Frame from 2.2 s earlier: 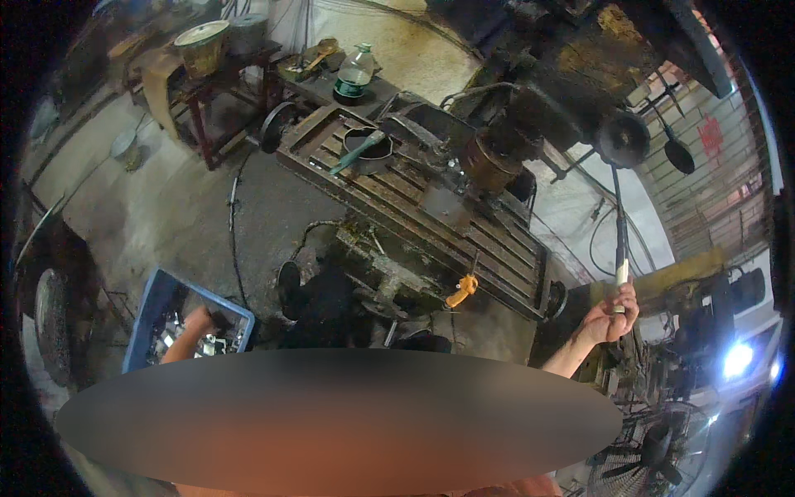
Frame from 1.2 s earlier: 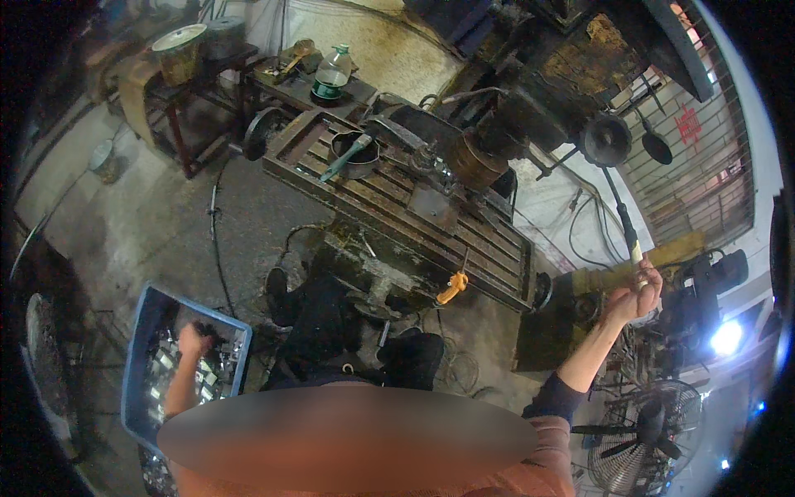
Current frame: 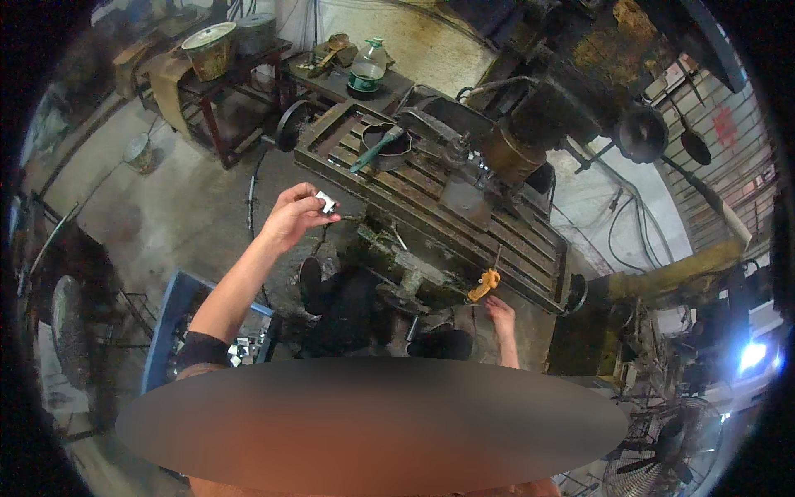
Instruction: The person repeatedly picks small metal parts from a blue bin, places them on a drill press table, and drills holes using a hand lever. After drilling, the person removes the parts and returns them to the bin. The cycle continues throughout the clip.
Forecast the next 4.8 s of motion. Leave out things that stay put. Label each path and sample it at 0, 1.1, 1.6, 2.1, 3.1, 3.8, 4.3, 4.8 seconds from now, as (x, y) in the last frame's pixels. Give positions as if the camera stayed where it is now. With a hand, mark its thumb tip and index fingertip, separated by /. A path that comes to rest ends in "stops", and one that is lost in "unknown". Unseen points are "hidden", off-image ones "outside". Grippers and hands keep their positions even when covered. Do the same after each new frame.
drill press feed lever with white grip: (711, 199) (711, 199) (711, 199) (711, 199) (711, 199) (670, 224) (663, 228) (651, 228)
yellow air blow gun: (487, 282) (423, 319) (494, 218) (471, 311) (484, 279) stops
small metal part: (325, 203) (361, 251) (378, 250) (413, 243) (471, 180) (469, 180) (469, 179) hidden
left hand: (320, 200)/(316, 200) (369, 242)/(358, 243) (390, 236)/(377, 242) (415, 236)/(408, 235) (471, 186)/(467, 175) (469, 184)/(461, 173) (468, 183)/(461, 175) (261, 223)/(265, 216)
right hand: (492, 303)/(490, 295) (432, 344)/(436, 337) (492, 238)/(500, 242) (479, 335)/(475, 324) (521, 322)/(522, 309) (678, 304)/(685, 280) (666, 299)/(673, 285) (662, 303)/(666, 286)

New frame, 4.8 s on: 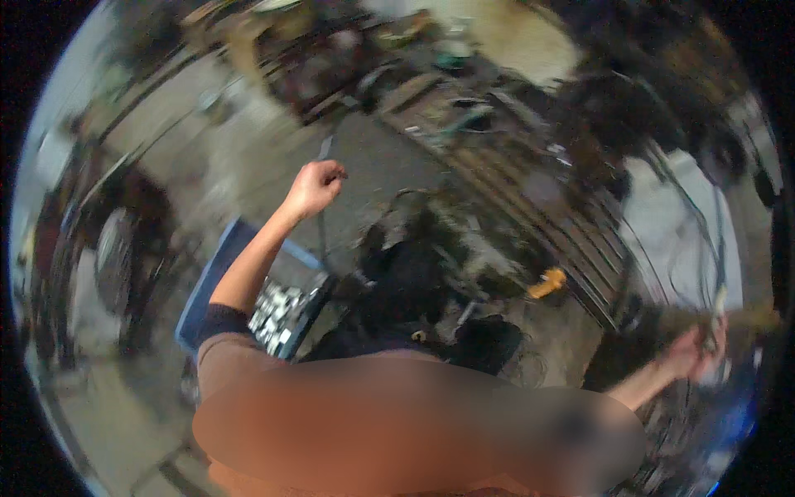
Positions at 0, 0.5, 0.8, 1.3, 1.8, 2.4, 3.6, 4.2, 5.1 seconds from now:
drill press feed lever with white grip: (719, 267) (718, 253) (712, 255) (713, 260) (719, 264) (732, 263) (772, 242) stops
yellow air blow gun: (549, 282) (549, 282) (549, 282) (549, 282) (549, 282) (549, 282) (549, 282) (561, 260) (576, 297)
small metal part: hidden hidden hidden (276, 268) (400, 237) (461, 235) (451, 216) (460, 235) (543, 183)
left hand: (335, 181)/(340, 175) (291, 289)/(288, 277) (281, 307)/(285, 297) (284, 273)/(283, 268) (395, 232)/(405, 228) (461, 234)/(454, 227) (450, 208)/(447, 205) (456, 232)/(460, 229) (536, 192)/(542, 181)
right hand: (709, 350)/(718, 334) (705, 340)/(713, 320) (695, 345)/(703, 324) (698, 344)/(703, 329) (706, 343)/(712, 333) (731, 337)/(734, 327) (535, 295)/(534, 285) (551, 293)/(560, 288) (560, 317)/(562, 306)

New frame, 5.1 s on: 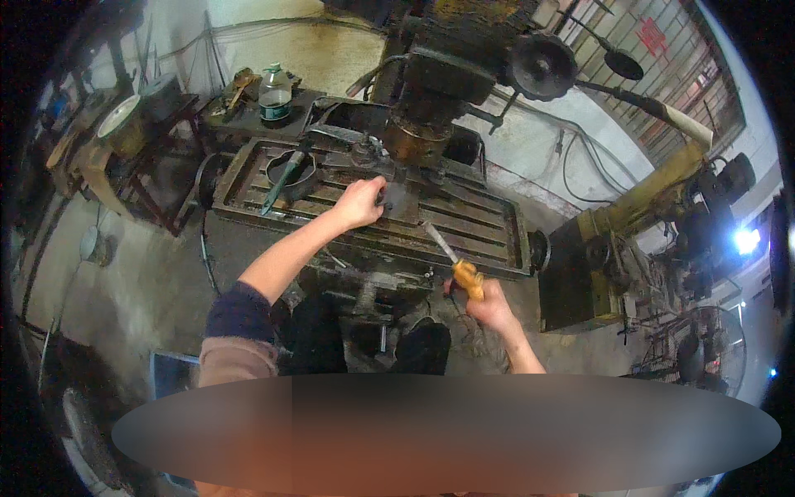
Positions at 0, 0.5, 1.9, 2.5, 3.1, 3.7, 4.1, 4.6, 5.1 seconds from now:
drill press feed lever with white grip: (648, 106) (648, 106) (598, 157) (599, 159) (601, 162) (594, 165) (585, 166) (577, 170) (586, 176)
yellow air blow gun: (466, 276) (433, 273) stops
green-handled brush: (282, 181) (282, 181) (282, 181) (283, 170) (364, 174) (378, 189) (401, 198) (382, 198) (385, 201)
small metal part: (383, 193) (388, 179) (391, 176) hidden hidden hidden hidden hidden hidden
left hand: (380, 205)/(381, 191) (380, 193)/(383, 183) (390, 179)/(381, 170) (274, 193)/(269, 174) (351, 181)/(352, 179) (366, 191)/(364, 185) (385, 208)/(385, 201) (368, 208)/(367, 200) (367, 212)/(366, 200)
right hand: (462, 301)/(458, 290) (434, 288)/(440, 281) (635, 241)/(635, 219) (634, 239)/(635, 217) (632, 243)/(633, 223) (624, 250)/(620, 232) (607, 251)/(607, 239) (598, 256)/(594, 245) (606, 254)/(601, 242)

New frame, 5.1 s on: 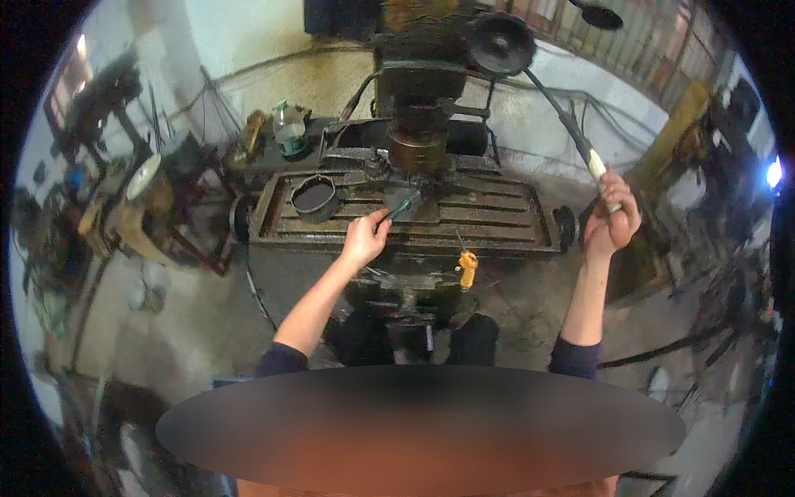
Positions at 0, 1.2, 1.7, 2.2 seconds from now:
drill press feed lever with white grip: (579, 138) (601, 92) hidden hidden
green-handled brush: (402, 207) (398, 198) (398, 194) (361, 197)
left hand: (388, 221)/(386, 209) (388, 211)/(384, 199) (393, 205)/(390, 196) (349, 215)/(345, 204)
right hand: (616, 210)/(608, 199) (664, 104)/(652, 114) unknown

